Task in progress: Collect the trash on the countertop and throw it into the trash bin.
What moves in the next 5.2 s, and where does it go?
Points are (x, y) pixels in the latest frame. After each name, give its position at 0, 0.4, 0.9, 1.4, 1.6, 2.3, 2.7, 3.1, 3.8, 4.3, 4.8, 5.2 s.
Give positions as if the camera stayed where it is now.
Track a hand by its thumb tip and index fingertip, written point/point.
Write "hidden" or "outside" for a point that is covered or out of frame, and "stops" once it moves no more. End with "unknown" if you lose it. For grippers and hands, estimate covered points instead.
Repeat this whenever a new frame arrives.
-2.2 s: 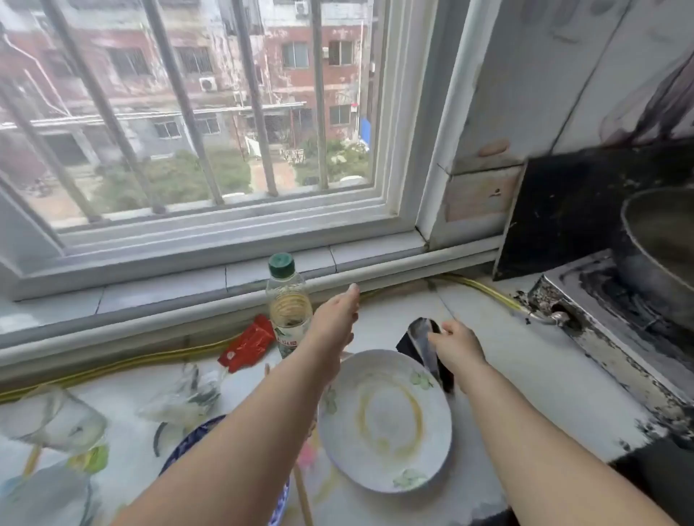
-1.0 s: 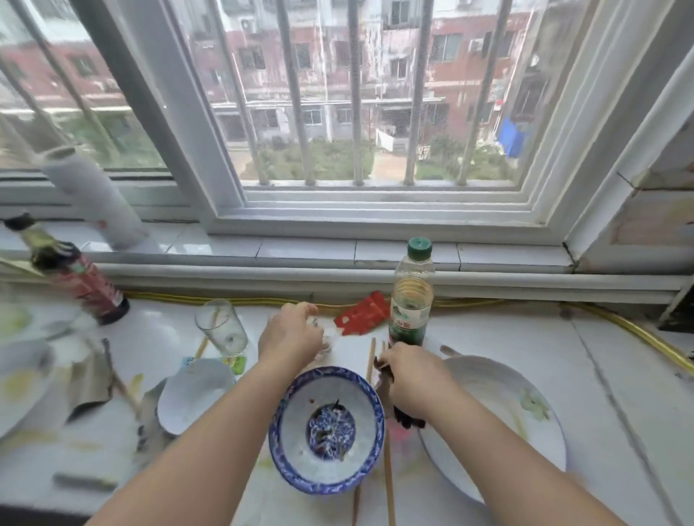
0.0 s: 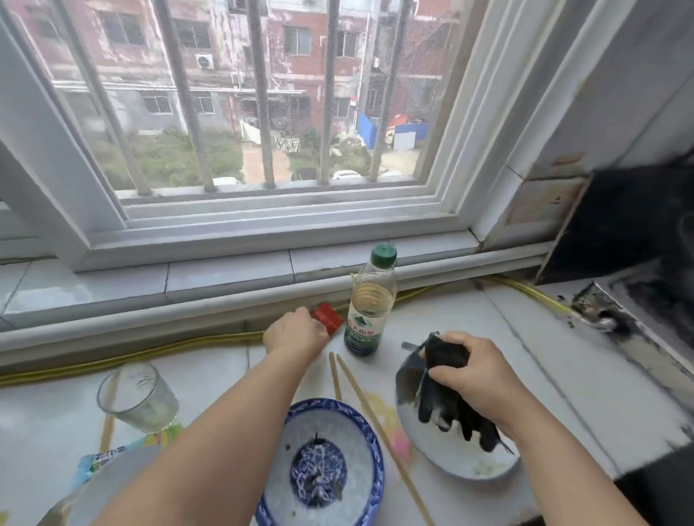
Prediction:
black torn wrapper: (447, 390) (433, 414) (333, 372) (414, 490) (414, 496) (401, 435) outside outside outside outside outside outside
crumpled clear plastic bag: hidden hidden (274, 368) (267, 370) (262, 397) outside outside outside outside outside outside hidden
red foil packet: (326, 318) (311, 313) (298, 302) (237, 322) (227, 342) outside outside outside outside outside outside outside
left hand: (316, 320)/(303, 316) (306, 315)/(303, 321) (315, 327)/(322, 337) (256, 350)/(244, 323) (248, 372)/(249, 344) outside outside outside outside outside outside outside
right hand: (430, 370)/(421, 355) (411, 395)/(401, 378) (308, 357)/(303, 346) (392, 438)/(388, 435) (398, 440)/(390, 419) (387, 390)/(382, 372) outside outside outside outside outside outside

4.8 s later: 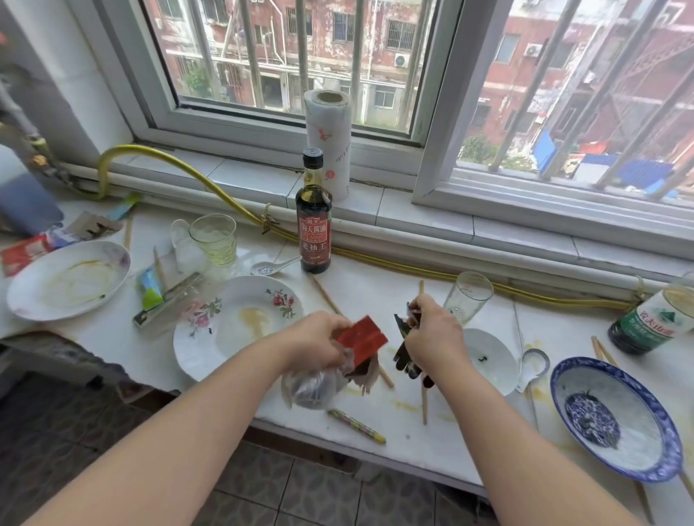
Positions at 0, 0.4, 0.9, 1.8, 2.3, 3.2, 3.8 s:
black torn wrapper: (410, 352) (407, 368) (421, 347) (406, 332) (397, 322) (397, 359) (406, 316)
crumpled clear plastic bag: (317, 385) hidden hidden hidden hidden hidden (348, 337)
red foil packet: (362, 338) (379, 413) (366, 371) (367, 364) (361, 356) (359, 361) (325, 286)
torn cardboard piece: (367, 372) hidden hidden hidden hidden hidden (351, 291)
thin yellow stick wrapper: (357, 426) (379, 435) hidden hidden hidden hidden hidden
small light blue wrapper: hidden hidden hidden hidden hidden (380, 323) (385, 268)
left hand: (346, 358)/(363, 347) (359, 404)/(374, 381) (343, 366)/(352, 342) (341, 357)/(346, 334) (333, 356)/(336, 332) (327, 364)/(329, 341) (348, 318)/(330, 304)
right hand: (424, 324)/(410, 310) (417, 340)/(404, 320) (422, 312)/(416, 299) (418, 313)/(411, 293) (403, 305)/(393, 284) (397, 325)/(392, 305) (393, 294)/(385, 288)

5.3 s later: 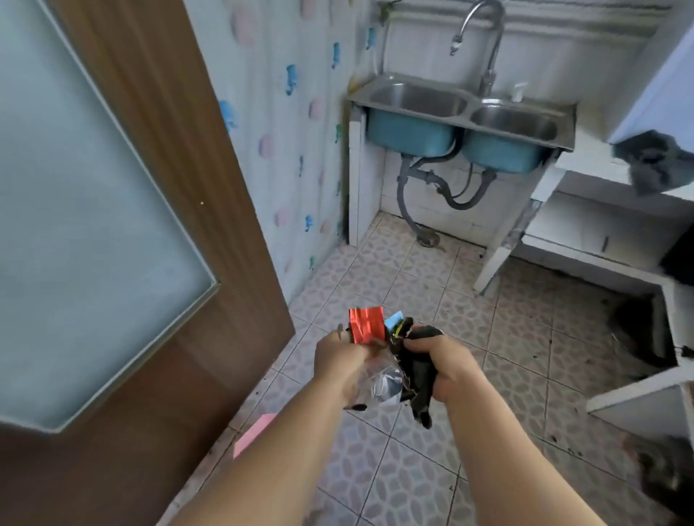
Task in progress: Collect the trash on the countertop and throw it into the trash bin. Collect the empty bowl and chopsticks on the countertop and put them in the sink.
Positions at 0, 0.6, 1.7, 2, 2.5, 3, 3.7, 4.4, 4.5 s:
black torn wrapper: (416, 369) (301, 431) (278, 444) (278, 444) hidden hidden hidden hidden hidden
crumpled clear plastic bag: (380, 382) (274, 453) hidden hidden hidden hidden hidden hidden hidden
red foil packet: (367, 324) (250, 419) (252, 434) hidden hidden hidden hidden hidden hidden
small light blue wrapper: (395, 322) (269, 405) hidden hidden hidden hidden hidden hidden hidden
left hand: (381, 355)/(376, 340) (266, 431)/(257, 423) (242, 441)/(247, 457) (232, 412)/(246, 429) (311, 297)/(313, 315) (550, 265)/(517, 279) outside outside outside
right hand: (404, 349)/(399, 337) (286, 419)/(275, 412) (276, 438)/(275, 437) (269, 413)/(266, 415) (350, 321)/(346, 322) (623, 322)/(605, 319) outside outside outside

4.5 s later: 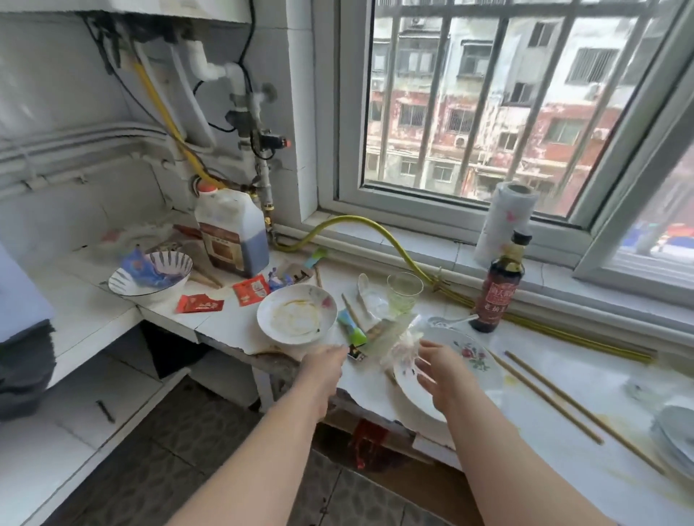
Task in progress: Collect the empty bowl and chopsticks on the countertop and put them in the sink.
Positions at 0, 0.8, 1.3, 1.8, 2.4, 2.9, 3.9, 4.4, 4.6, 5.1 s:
long clear plastic wrapper: (380, 342) (398, 302) (349, 277) (311, 276) (275, 254) (248, 266) (282, 279) (277, 254) (253, 258) (200, 289)
green and blue wrapper: (350, 329) (350, 329) (346, 315) (342, 301) (334, 268) (305, 259) (309, 272) (315, 257) (290, 265) (256, 283)
flat teal and green wrapper: (314, 258) (314, 258) (314, 258) (314, 258) (314, 258) (314, 258) (305, 264) (306, 247) (285, 254) hidden
small blue and pink wrapper: (279, 281) (279, 281) (279, 281) (279, 281) (279, 281) (279, 281) (288, 284) (282, 270) (267, 267) (219, 297)
left hand: (344, 346)/(347, 350) (393, 306)/(394, 312) (338, 268)/(339, 265) (311, 261)/(309, 254) (279, 250)/(272, 241) (251, 259)/(248, 252) (277, 275)/(273, 264) (276, 250)/(274, 241) (251, 256)/(249, 244) (206, 280)/(194, 280)
right hand: (419, 356)/(415, 345) (426, 297)/(419, 296) (392, 300)/(390, 296) (329, 301)/(336, 288) (321, 269)/(325, 271) (295, 262)/(302, 261) (315, 262)/(307, 255) (313, 255)/(307, 249) (293, 261)/(282, 251) (254, 281)/(260, 274)

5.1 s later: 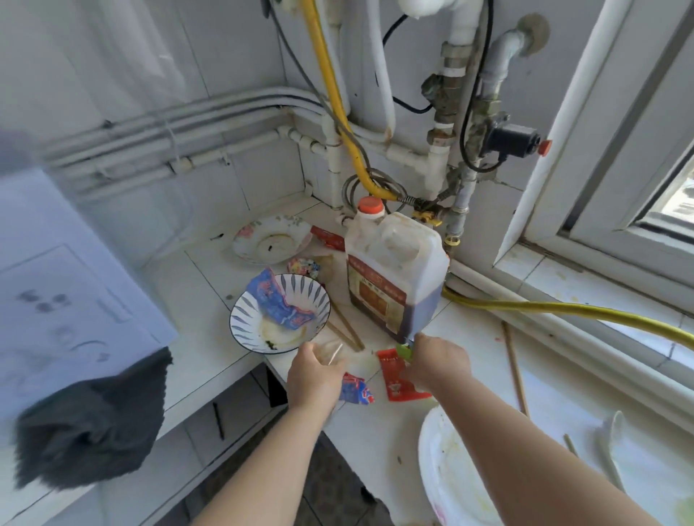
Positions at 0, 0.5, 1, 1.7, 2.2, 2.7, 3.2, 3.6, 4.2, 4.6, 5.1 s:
long clear plastic wrapper: (330, 352) (346, 362) (360, 382) hidden hidden hidden (244, 243) (258, 255) (279, 272) (289, 253) hidden
green and blue wrapper: (404, 352) (396, 350) (380, 317) (352, 266) (334, 271) (322, 234) (311, 229) (320, 238) (330, 240) (340, 220) (342, 217)
small blue and pink wrapper: (356, 389) (353, 407) (362, 407) (304, 279) hidden hidden hidden hidden hidden hidden hidden
square red packet: (399, 375) (391, 373) (363, 329) (320, 277) (302, 288) hidden hidden hidden hidden hidden hidden
red sauce pouch: (340, 380) (353, 384) (350, 371) hidden hidden hidden hidden hidden hidden hidden hidden
large blue snack wrapper: (278, 302) (278, 302) (278, 302) (278, 302) (270, 286) (299, 279) (264, 235) (285, 234) (314, 239) (311, 217) (337, 224)
multicolored candy wrapper: (305, 267) (305, 267) (305, 267) (305, 267) (305, 267) (305, 267) (298, 265) (312, 272) (333, 281) (333, 279) (328, 267)
left hand: (343, 357)/(325, 348) (344, 384)/(338, 350) (344, 379)/(351, 353) (294, 284)/(290, 268) (276, 307)/(278, 287) (285, 279)/(285, 268) (259, 239)/(254, 240) (277, 236)/(274, 239) (301, 247)/(300, 249) (307, 227)/(312, 232) (309, 220)/(316, 211)
right hand: (407, 361)/(415, 345) (402, 358)/(402, 345) (372, 329)/(374, 312) (340, 285)/(342, 272) (315, 290)/(312, 289) (301, 246)/(306, 251) (289, 239)/(303, 246) (317, 253)/(320, 251) (314, 258)/(323, 258) (323, 234)/(334, 232) (329, 227)/(332, 218)

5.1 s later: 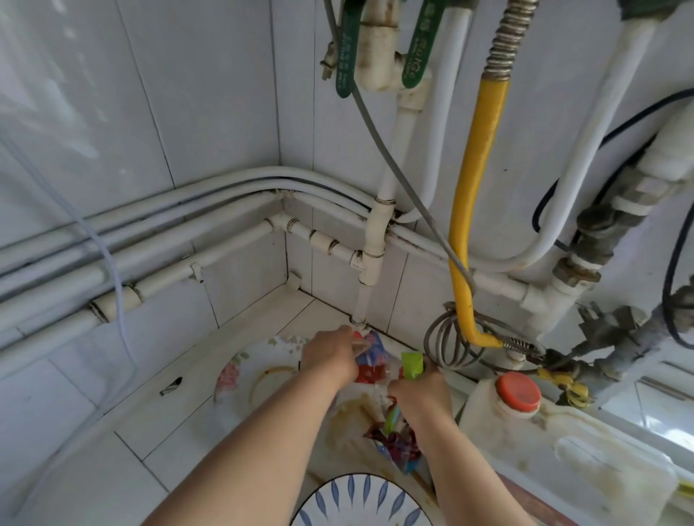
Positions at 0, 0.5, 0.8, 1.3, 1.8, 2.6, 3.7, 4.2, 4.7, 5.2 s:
long clear plastic wrapper: hidden hidden hidden (285, 399) outside outside hidden hidden hidden hidden
green and blue wrapper: (411, 364) (415, 380) (416, 376) (407, 356) (415, 391) outside hidden hidden hidden hidden
square red packet: hidden hidden hidden (389, 362) (387, 395) outside hidden hidden hidden hidden
large blue snack wrapper: (371, 350) (389, 379) (385, 333) (274, 327) (220, 455) outside hidden hidden hidden hidden
multicolored candy wrapper: (397, 445) (401, 452) (396, 444) (375, 430) (357, 494) outside hidden hidden hidden hidden
dark red sachet: (370, 372) (373, 341) (375, 323) (291, 361) (264, 474) outside hidden hidden hidden hidden
left hand: (344, 359)/(346, 340) (367, 374)/(368, 355) (362, 336)/(363, 319) (289, 354)/(279, 347) (273, 480)/(260, 463) outside unknown
right hand: (391, 381)/(397, 369) (405, 395)/(419, 360) (402, 390)/(414, 359) (383, 376)/(386, 356) (363, 424)/(370, 403) outside unknown

